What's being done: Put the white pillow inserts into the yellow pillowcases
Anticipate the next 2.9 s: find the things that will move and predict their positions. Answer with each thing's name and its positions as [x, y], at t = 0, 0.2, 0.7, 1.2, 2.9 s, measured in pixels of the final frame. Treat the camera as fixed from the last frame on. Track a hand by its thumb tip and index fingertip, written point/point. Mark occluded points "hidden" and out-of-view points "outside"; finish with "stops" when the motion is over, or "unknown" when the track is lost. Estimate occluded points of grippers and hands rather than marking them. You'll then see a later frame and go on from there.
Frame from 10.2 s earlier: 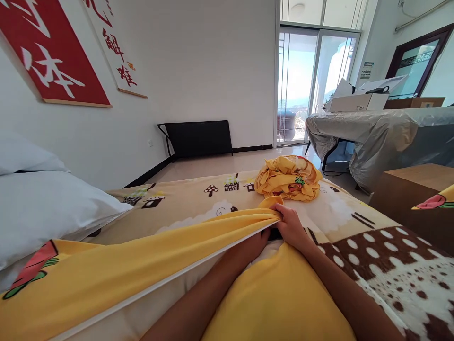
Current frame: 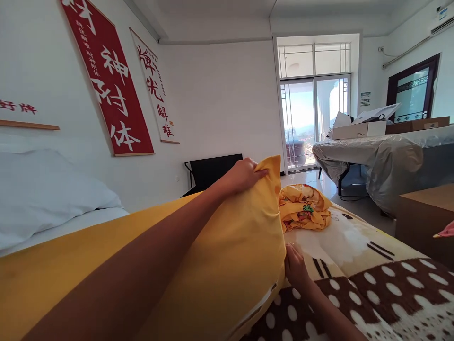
yellow pillowcase with white pillow insert: [192, 270] [194, 270] [188, 262] [162, 271] [189, 257]
left hand: [274, 175]/[255, 180] [258, 169]/[243, 178] [267, 184]/[263, 189] [259, 181]/[259, 179] [272, 168]/[274, 168]
right hand: [284, 251]/[284, 260] [283, 249]/[284, 260] [279, 253]/[275, 251] [271, 270]/[268, 234] [283, 249]/[277, 262]

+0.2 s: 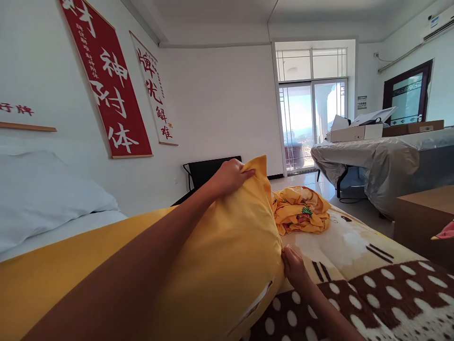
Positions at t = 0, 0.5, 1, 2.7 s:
yellow pillowcase with white pillow insert: [192, 275] [186, 267] [159, 277] [186, 261]
left hand: [258, 172]/[242, 180] [267, 187]/[262, 191] [258, 184]/[258, 182] [271, 171]/[273, 171]
right hand: [282, 252]/[284, 263] [278, 256]/[274, 254] [271, 275]/[267, 237] [282, 252]/[276, 266]

